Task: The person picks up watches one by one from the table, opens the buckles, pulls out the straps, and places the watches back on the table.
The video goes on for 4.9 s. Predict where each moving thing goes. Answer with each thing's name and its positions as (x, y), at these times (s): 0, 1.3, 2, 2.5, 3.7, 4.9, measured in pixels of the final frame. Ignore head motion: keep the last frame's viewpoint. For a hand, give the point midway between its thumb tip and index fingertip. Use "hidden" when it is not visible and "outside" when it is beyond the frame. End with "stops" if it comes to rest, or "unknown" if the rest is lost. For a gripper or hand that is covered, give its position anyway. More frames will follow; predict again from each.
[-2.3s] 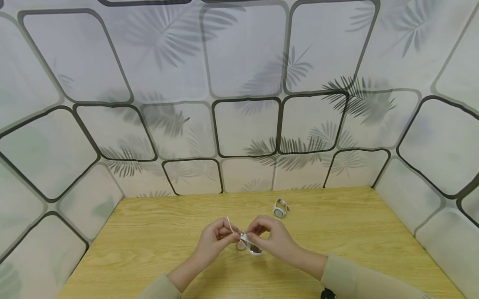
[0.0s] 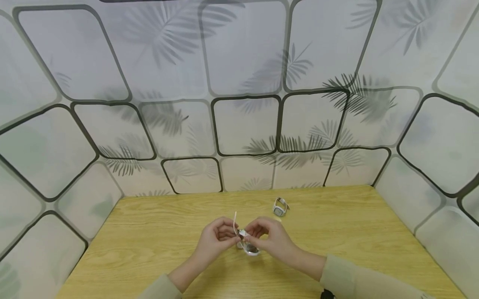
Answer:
left hand: (238, 233) (240, 235) (242, 237) (238, 236) (234, 233) (227, 228)
right hand: (245, 235) (244, 236) (244, 235) (245, 233) (250, 226) (257, 219)

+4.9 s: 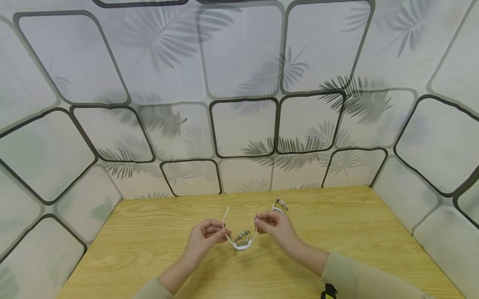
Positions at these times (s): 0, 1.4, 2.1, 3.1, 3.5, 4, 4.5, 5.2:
white watch with white case: (242, 247) (232, 231) (225, 226) (219, 227) (213, 225) (207, 229) (202, 228) (200, 229)
left hand: (226, 229) (213, 221) (205, 218) (203, 220) (198, 218) (193, 220) stops
right hand: (256, 220) (248, 214) (240, 210) (232, 209) (226, 209) (218, 213) (217, 213) (216, 217)

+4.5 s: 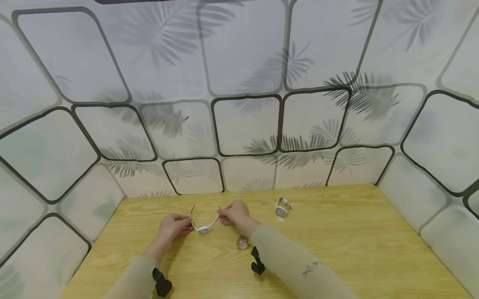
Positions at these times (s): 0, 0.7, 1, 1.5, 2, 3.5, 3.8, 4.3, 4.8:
left hand: (192, 218) (192, 218) (191, 219) (190, 218) (190, 218) (202, 215) (209, 216) (218, 222) (224, 226)
right hand: (219, 212) (219, 216) (219, 216) (219, 216) (220, 215) (241, 214) (245, 216) (250, 226) (254, 233)

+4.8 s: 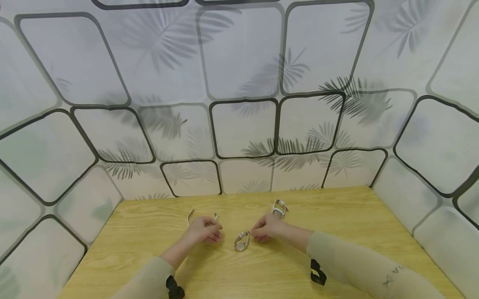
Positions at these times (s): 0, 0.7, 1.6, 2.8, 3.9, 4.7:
left hand: (222, 228) (229, 235) (233, 237) (236, 239) stops

